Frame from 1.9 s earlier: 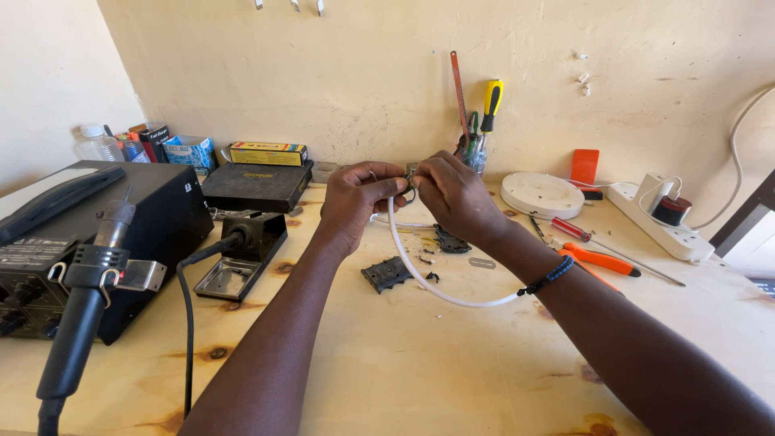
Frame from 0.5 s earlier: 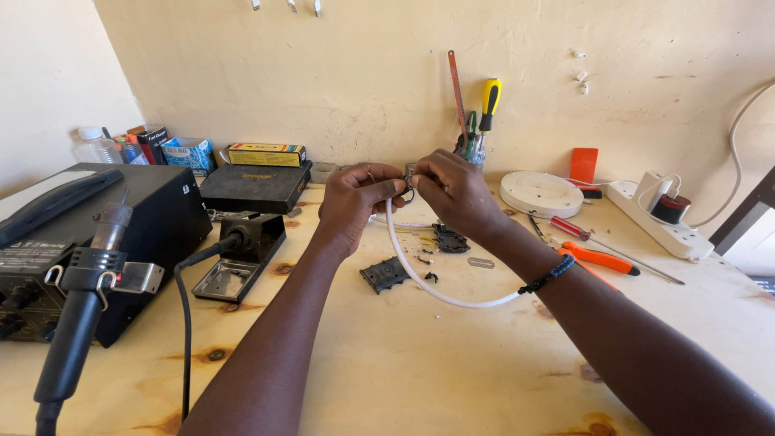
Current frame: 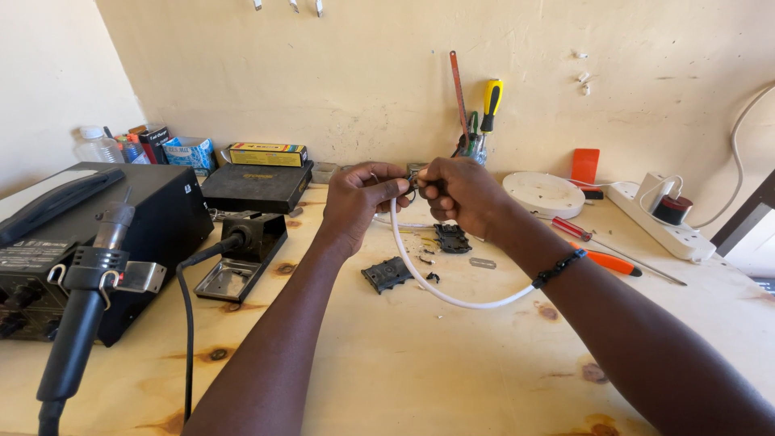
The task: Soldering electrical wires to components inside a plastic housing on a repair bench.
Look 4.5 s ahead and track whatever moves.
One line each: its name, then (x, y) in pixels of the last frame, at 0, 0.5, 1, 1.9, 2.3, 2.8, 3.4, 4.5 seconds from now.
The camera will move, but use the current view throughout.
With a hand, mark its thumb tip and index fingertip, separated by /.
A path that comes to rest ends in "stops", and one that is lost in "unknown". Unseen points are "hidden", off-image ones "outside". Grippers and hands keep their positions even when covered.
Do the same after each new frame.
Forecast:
white electrical cable: (467, 305) (464, 301) (464, 303) (470, 315) (470, 329) (473, 326) (474, 331) (476, 333)
left hand: (405, 186)/(405, 172) (397, 183)/(396, 170) (399, 186)/(397, 172) (401, 203)/(407, 187) (390, 260)/(403, 238) (389, 265)/(402, 248) (387, 269)/(404, 248) (399, 265)/(405, 246)
right hand: (425, 175)/(421, 180) (427, 175)/(413, 165) (416, 176)/(411, 174) (421, 197)/(420, 208) (407, 249)/(405, 255) (410, 251)/(404, 252) (410, 259)/(410, 255) (409, 258)/(408, 250)

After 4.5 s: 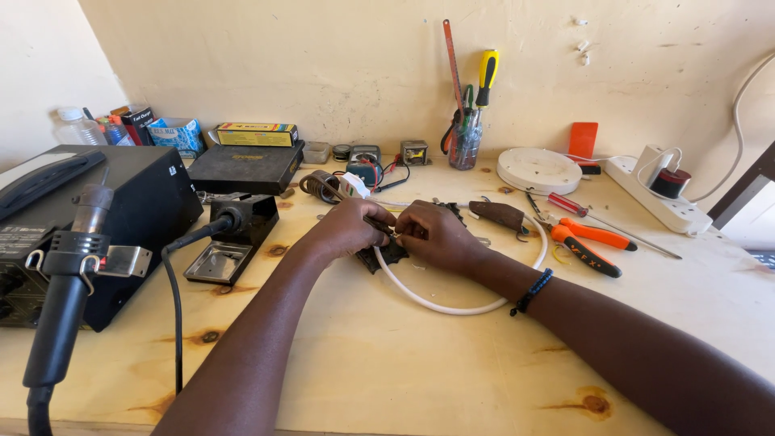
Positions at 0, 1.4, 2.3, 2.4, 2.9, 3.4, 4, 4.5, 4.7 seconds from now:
left hand: (390, 245)/(396, 225) (388, 240)/(394, 224) (386, 241)/(393, 224) (387, 242)/(394, 226) (388, 245)/(394, 229) (381, 240)/(391, 225) (368, 222)/(389, 220) (347, 186)/(356, 178) (308, 166)/(314, 161)
right hand: (400, 237)/(399, 230) (397, 229)/(394, 231) (397, 229)/(404, 236) (400, 230)/(405, 238) (405, 220)/(401, 230) (427, 200)/(413, 202) (447, 197)/(428, 193) (434, 188)/(435, 170) (443, 183)/(429, 179)

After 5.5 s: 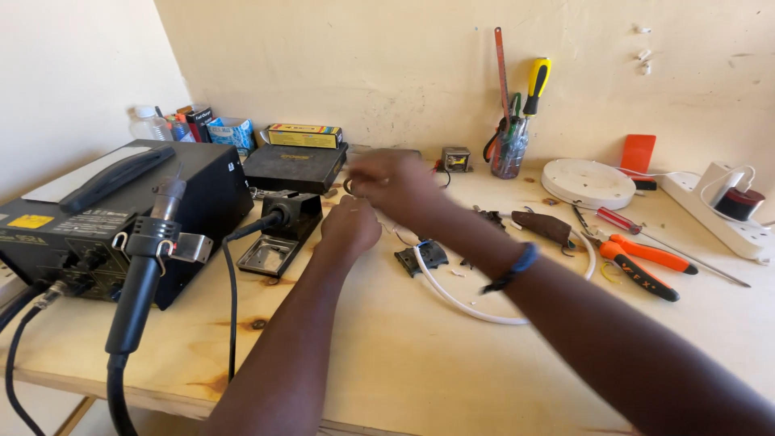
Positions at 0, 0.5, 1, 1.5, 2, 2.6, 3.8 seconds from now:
black soldering iron: (266, 222) (380, 172) (498, 120) (490, 195) (499, 180) (503, 189) (498, 183)
left hand: (372, 218)/(362, 216) (367, 204)/(364, 200) (416, 197)/(411, 210) (426, 227)/(428, 225) (430, 220)/(437, 220) (428, 220)/(434, 214) (425, 238)/(431, 237)
right hand: (360, 185)/(346, 167) (228, 217)/(233, 214) (511, 96)/(524, 95) (513, 168)/(504, 176) (498, 171)/(505, 168) (506, 169)/(508, 175) (493, 180)/(503, 173)

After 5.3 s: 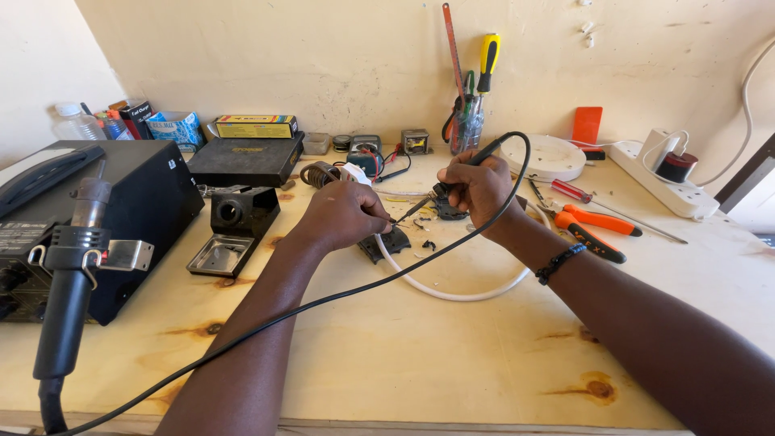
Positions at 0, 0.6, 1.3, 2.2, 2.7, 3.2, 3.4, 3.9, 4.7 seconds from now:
thin solder wire: (394, 223) (394, 224) (395, 223) (394, 224) (394, 224) (379, 229) stops
left hand: (383, 227)/(387, 227) (383, 224)/(389, 224) (385, 226)/(389, 225) (385, 223)/(391, 222) (384, 223)/(390, 222) (383, 220)/(390, 212) (380, 217)/(389, 212) (381, 216)/(390, 211) (387, 214)/(395, 209)

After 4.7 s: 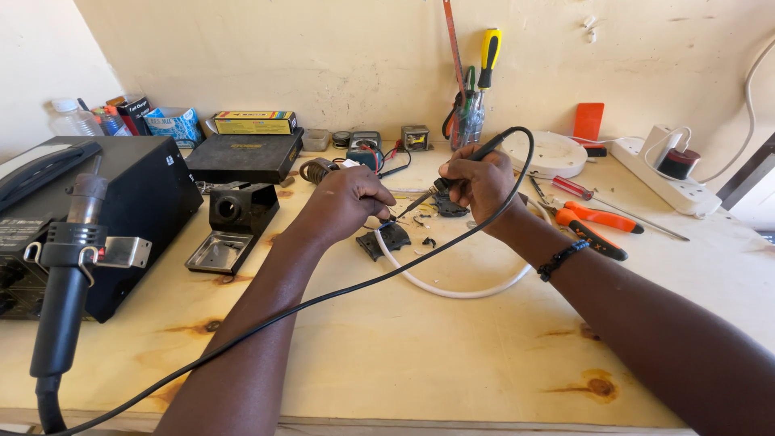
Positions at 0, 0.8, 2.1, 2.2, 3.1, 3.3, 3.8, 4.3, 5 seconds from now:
thin solder wire: (377, 225) (389, 217) stops

